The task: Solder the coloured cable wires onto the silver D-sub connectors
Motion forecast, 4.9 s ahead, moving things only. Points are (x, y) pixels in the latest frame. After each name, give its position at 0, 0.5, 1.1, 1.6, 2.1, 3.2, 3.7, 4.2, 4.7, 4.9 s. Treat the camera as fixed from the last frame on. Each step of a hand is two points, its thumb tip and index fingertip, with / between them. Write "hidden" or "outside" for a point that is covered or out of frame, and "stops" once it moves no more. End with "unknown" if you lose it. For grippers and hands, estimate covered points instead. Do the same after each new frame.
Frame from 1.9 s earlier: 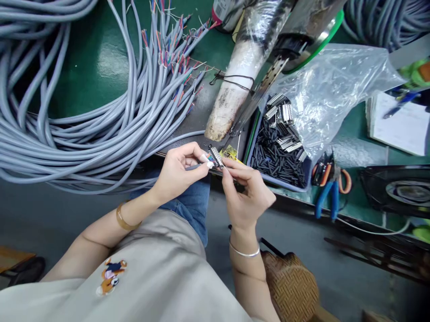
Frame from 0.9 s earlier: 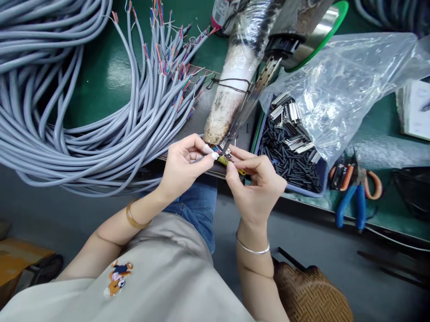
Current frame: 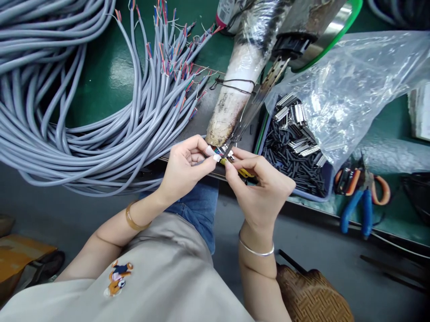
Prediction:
silver D-sub connector: (226, 154) (224, 156) (225, 156) (224, 155) (224, 154) (220, 161) (220, 156) stops
left hand: (233, 161)/(210, 158) (226, 165)/(209, 162) (226, 163)/(208, 160) (231, 162)/(207, 160) (232, 161)/(210, 160) (224, 162)/(209, 162) (223, 164)/(212, 162) (220, 162)/(212, 162) (222, 164)/(213, 163) (221, 167)/(214, 166)
right hand: (228, 162)/(227, 168) (257, 165)/(256, 165) (228, 168)/(229, 170) (226, 168)/(227, 171) (227, 164)/(226, 168) (227, 167)/(230, 170) (239, 173)/(242, 171) (227, 166)/(227, 168) (225, 171)/(227, 176) (227, 171)/(227, 175)

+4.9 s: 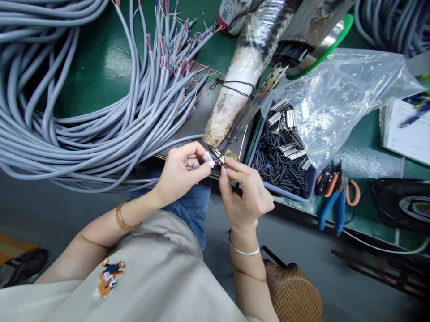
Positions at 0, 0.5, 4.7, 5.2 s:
silver D-sub connector: (216, 156) (214, 168) (216, 172) (216, 172)
grey cable with coloured wires: (198, 161) (193, 180) (200, 179) (200, 179)
left hand: (216, 167)/(209, 165) (181, 165)/(185, 160) unknown
right hand: (222, 171)/(222, 175) (224, 181)/(219, 183) unknown

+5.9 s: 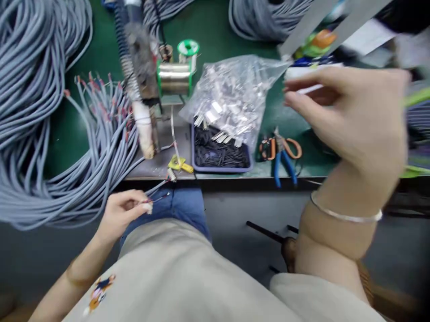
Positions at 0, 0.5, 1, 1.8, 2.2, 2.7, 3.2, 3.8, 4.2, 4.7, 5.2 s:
grey cable with coloured wires: (144, 203) (148, 190) (156, 191) (159, 188) (161, 191) (153, 189) (153, 190) (148, 186) (155, 188) (158, 191) (153, 189)
left hand: (151, 207)/(145, 209) (151, 186)/(150, 189) (159, 198)/(158, 193) (163, 192)/(158, 189) (163, 194)/(164, 197) (157, 189)/(155, 176) (157, 189)/(160, 184) (148, 184)/(155, 187) (159, 191)/(161, 189) (164, 197)/(163, 191) (153, 191)/(158, 192)
right hand: (280, 99)/(278, 92) (174, 186)/(170, 179) (178, 185)/(169, 184) (167, 187)/(167, 187) (167, 189)/(164, 192) (172, 182)/(172, 181) (184, 178)/(182, 177) (173, 195)/(166, 188) (164, 185)/(164, 185) (164, 187)/(165, 188) (162, 187)/(163, 191)

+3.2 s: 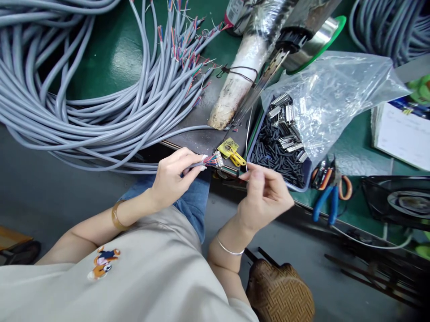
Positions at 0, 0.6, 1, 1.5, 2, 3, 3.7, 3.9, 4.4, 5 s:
grey cable with coloured wires: (198, 165) (200, 157) (205, 164) (207, 168) (201, 164) (207, 181) (207, 184) (207, 181) (207, 177) (207, 174)
left hand: (204, 166)/(209, 161) (209, 155)/(203, 163) (219, 170)/(210, 168) (218, 180)/(212, 171) (215, 167)/(205, 169) (213, 186)/(214, 187) (212, 189)/(213, 189) (214, 185)/(211, 184) (215, 184)/(209, 180) (215, 180)/(208, 178)
right hand: (256, 168)/(246, 165) (260, 184)/(251, 170) (219, 165)/(217, 164) (215, 167)/(215, 169) (212, 166)/(209, 171) (217, 183)/(213, 179) (213, 184)/(212, 184) (213, 179)/(213, 181) (212, 176)/(214, 176) (214, 174)/(215, 175)

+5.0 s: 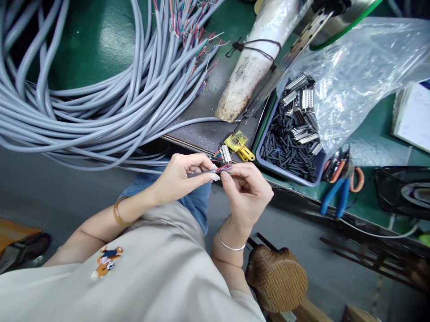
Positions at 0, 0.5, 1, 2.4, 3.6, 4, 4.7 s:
grey cable with coloured wires: (213, 172) (214, 174) (213, 175) (209, 161) (218, 172) (210, 166) (165, 178)
left hand: (223, 179)/(214, 176) (222, 182)/(217, 180) (224, 184)/(217, 182) (227, 165)/(212, 164) (222, 175)/(219, 181) (219, 171)/(212, 174) (168, 178)/(163, 182)
right hand: (221, 172)/(222, 173) (220, 172)/(219, 174) (222, 173)/(219, 173) (224, 168)/(216, 160) (224, 169)/(224, 172) (240, 169)/(232, 162) (283, 183)/(272, 169)

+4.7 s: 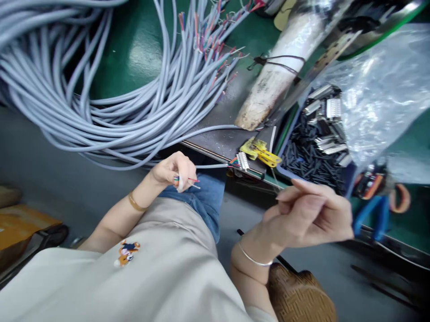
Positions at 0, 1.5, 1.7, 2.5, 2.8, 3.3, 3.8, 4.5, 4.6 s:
grey cable with coloured wires: (183, 181) (234, 182) (228, 187) (241, 239) (214, 148) (220, 152) (222, 159) (238, 161) (238, 160)
silver D-sub connector: hidden hidden hidden hidden hidden (327, 132) (325, 144) (293, 180) (283, 175)
left hand: (188, 181)/(179, 184) (239, 184)/(238, 189) (232, 189)/(240, 191) (256, 249)/(266, 274) (225, 141)/(209, 155) (228, 152)/(216, 157) (232, 159)/(222, 163) (256, 163)/(240, 162) (258, 163)/(241, 163)
right hand: (308, 193)/(295, 177) (243, 181)/(240, 181) (228, 197)/(225, 192) (338, 225)/(345, 216) (334, 166)/(338, 173) (331, 137)/(337, 145) (327, 146)/(338, 153) (309, 180)/(312, 186) (297, 177)/(302, 182)

